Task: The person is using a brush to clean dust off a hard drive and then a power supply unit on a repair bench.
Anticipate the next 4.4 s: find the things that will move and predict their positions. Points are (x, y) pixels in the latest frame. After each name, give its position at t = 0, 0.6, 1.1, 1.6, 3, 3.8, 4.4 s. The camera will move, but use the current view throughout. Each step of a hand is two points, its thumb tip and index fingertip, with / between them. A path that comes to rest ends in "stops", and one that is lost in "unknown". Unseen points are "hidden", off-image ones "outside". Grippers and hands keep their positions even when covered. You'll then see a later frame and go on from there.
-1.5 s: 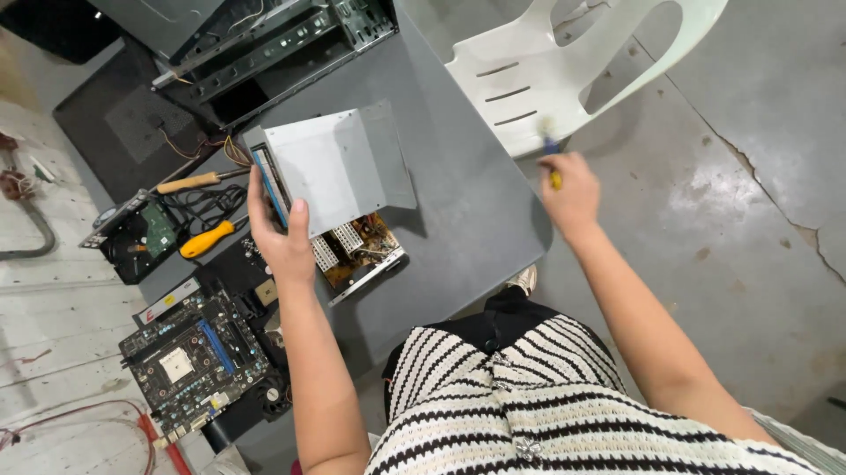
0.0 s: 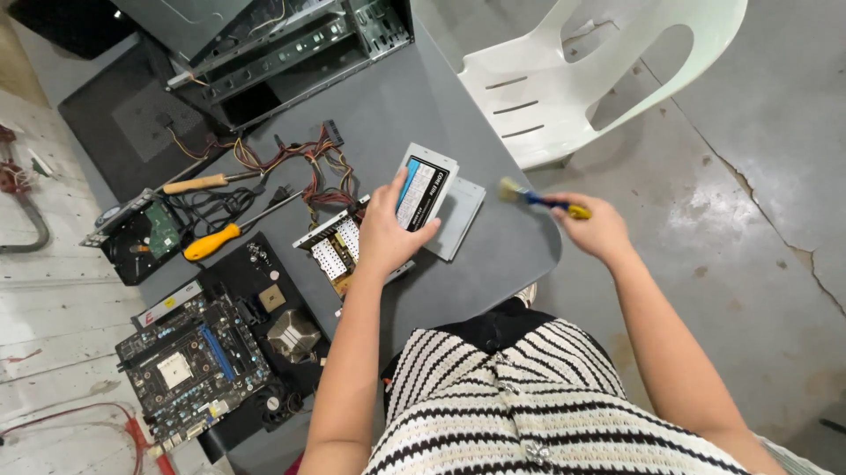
grey metal power supply cover: (436, 205) (443, 198) (450, 201) (478, 196) (512, 233) (495, 224) (393, 250)
paintbrush with blue and yellow handle: (542, 201) (500, 197) (511, 168) (582, 184) (544, 224) (680, 193) (565, 223)
left hand: (439, 226)/(404, 167) (438, 197)/(412, 153) (446, 204)/(415, 160) (466, 227)/(422, 198) (489, 274)/(455, 218) (451, 257)/(442, 226) (357, 286)/(334, 237)
right hand: (556, 213)/(553, 199) (504, 202)/(503, 197) (511, 183)/(512, 176) (595, 203)/(591, 194) (542, 229)/(542, 225) (713, 223)/(703, 211) (587, 229)/(579, 223)

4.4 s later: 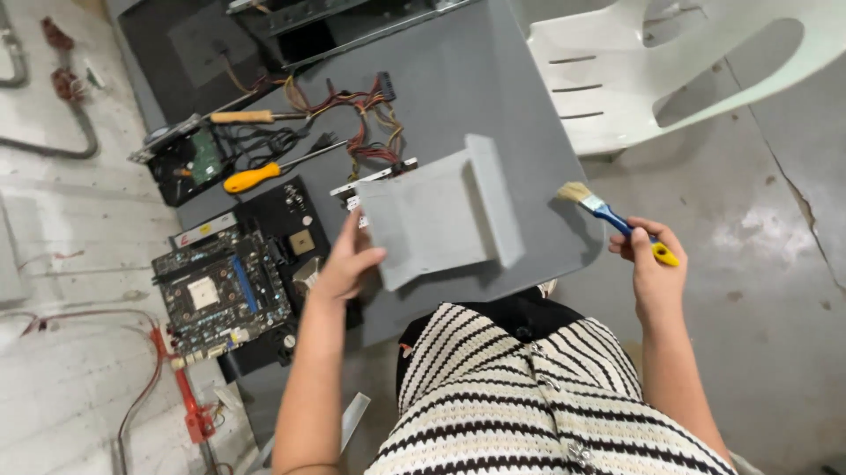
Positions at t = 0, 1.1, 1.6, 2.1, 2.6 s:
grey metal power supply cover: (434, 219) (475, 74) (463, 79) stops
paintbrush with blue and yellow handle: (615, 220) (523, 194) stops
left hand: (392, 248)/(376, 196) (451, 90)/(435, 78) (335, 219)/(337, 200) (352, 293)/(358, 281) (289, 259)/(289, 236)
right hand: (638, 231)/(630, 223) (527, 237)/(524, 213) (529, 234)/(525, 211) (523, 239)/(532, 208) (531, 238)/(556, 214)

